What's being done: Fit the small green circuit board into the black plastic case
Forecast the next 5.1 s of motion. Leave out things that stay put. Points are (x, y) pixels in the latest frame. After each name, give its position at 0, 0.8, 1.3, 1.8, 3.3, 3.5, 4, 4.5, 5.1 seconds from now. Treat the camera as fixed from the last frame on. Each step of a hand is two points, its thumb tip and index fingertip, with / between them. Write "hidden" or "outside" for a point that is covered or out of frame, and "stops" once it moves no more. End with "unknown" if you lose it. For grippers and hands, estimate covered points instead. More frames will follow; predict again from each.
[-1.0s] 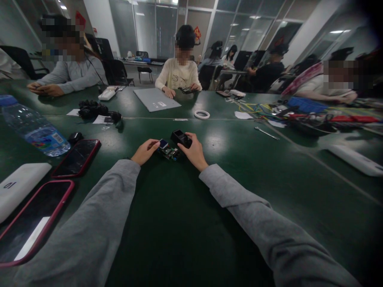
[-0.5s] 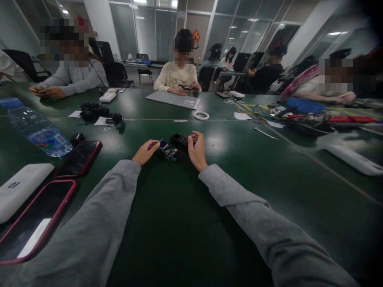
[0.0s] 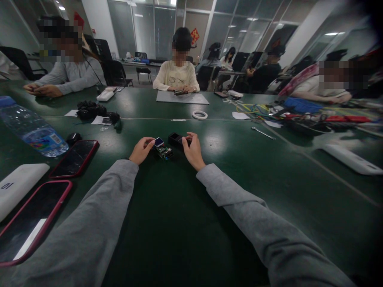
small green circuit board with screen: (163, 148) (160, 147) (156, 144) stops
black plastic case: (178, 141) (171, 144) (172, 142) (174, 141) (176, 140) (176, 140) (177, 139) stops
left hand: (155, 141)/(155, 140) (160, 148)/(156, 140) (153, 142)/(150, 136) (161, 152)/(153, 134) (144, 147)/(146, 134) (145, 145)/(142, 133) (145, 146)/(144, 133) stops
right hand: (184, 138)/(188, 133) (172, 150)/(172, 138) (177, 146)/(178, 137) (177, 146)/(178, 137) (184, 145)/(182, 139) (183, 144)/(181, 139) (182, 141)/(182, 136) (182, 142)/(183, 135) (179, 144)/(185, 134)

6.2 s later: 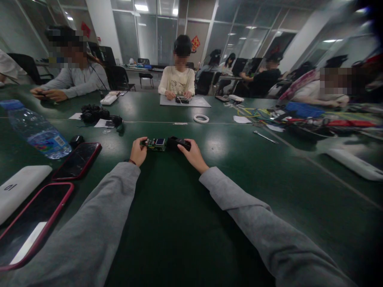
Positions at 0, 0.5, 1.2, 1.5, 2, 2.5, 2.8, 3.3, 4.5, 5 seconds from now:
small green circuit board with screen: (156, 144) (156, 146) (157, 147) (156, 147) (157, 148) (160, 147) (161, 148) (163, 148) (173, 156) (172, 158)
black plastic case: (179, 144) (181, 147) (180, 149) (179, 150) (180, 150) (188, 143) (187, 143) (187, 143) (181, 145) (178, 147)
left hand: (146, 147)/(147, 138) (147, 148)/(148, 139) (149, 150)/(149, 140) (150, 151)/(150, 143) (153, 152)/(154, 143) (155, 152)/(154, 142) (158, 154)/(156, 143) (160, 155)/(157, 145) (164, 149)/(161, 155) (167, 158)/(164, 158)
right hand: (180, 146)/(185, 140) (183, 152)/(184, 144) (182, 154)/(183, 144) (181, 155)/(181, 144) (181, 156)/(180, 143) (189, 149)/(192, 137) (188, 149)/(192, 137) (188, 150)/(191, 137) (182, 152)/(184, 139) (178, 158)/(181, 140)

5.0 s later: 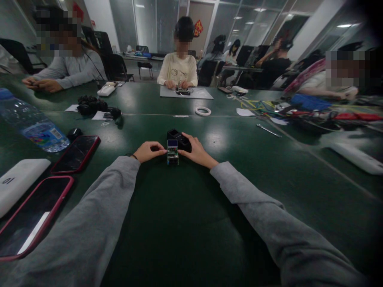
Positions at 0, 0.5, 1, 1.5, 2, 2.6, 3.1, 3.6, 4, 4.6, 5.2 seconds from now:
small green circuit board with screen: (172, 151) (172, 154) (173, 153) (174, 153) (174, 153) (176, 152) (175, 152) (175, 151) (171, 148) (167, 144) (169, 144)
left hand: (167, 152)/(164, 151) (166, 152)/(163, 153) (167, 154)/(166, 155) (168, 157)/(166, 156) (168, 151)/(165, 153) (169, 155)/(167, 153) (169, 156)/(167, 153) (169, 155)/(166, 152) (165, 151)/(161, 149) stops

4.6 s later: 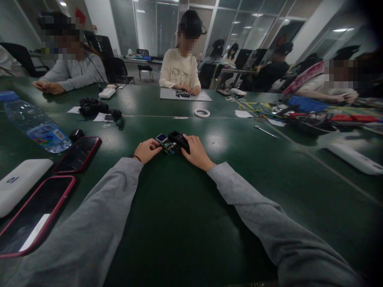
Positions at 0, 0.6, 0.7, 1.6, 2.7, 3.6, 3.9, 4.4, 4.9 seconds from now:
left hand: (161, 148)/(158, 147) (163, 150)/(160, 147) (164, 150)/(160, 147) (162, 148)/(158, 146) (162, 147)/(158, 145) (166, 148)/(164, 144) (166, 147)/(162, 144) (166, 147)/(162, 145) (167, 147)/(164, 142)
right hand: (183, 149)/(182, 135) (183, 148)/(183, 133) (183, 148)/(183, 133) (183, 148)/(183, 134) (187, 149)/(184, 133) (169, 150)/(169, 141) stops

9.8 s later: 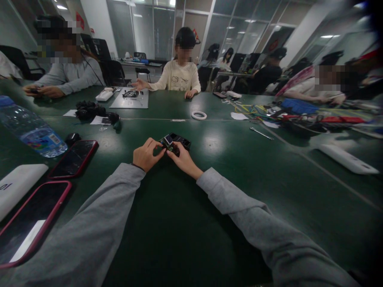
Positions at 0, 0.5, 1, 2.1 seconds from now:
small green circuit board with screen: (168, 145) (169, 145) (168, 145) (162, 153)
left hand: (165, 150)/(161, 146) (165, 151)/(164, 146) (165, 150)/(162, 148) (149, 137)/(150, 140)
right hand: (169, 151)/(169, 144) (169, 152)/(170, 144) (169, 152)/(170, 144) (163, 161)/(162, 150)

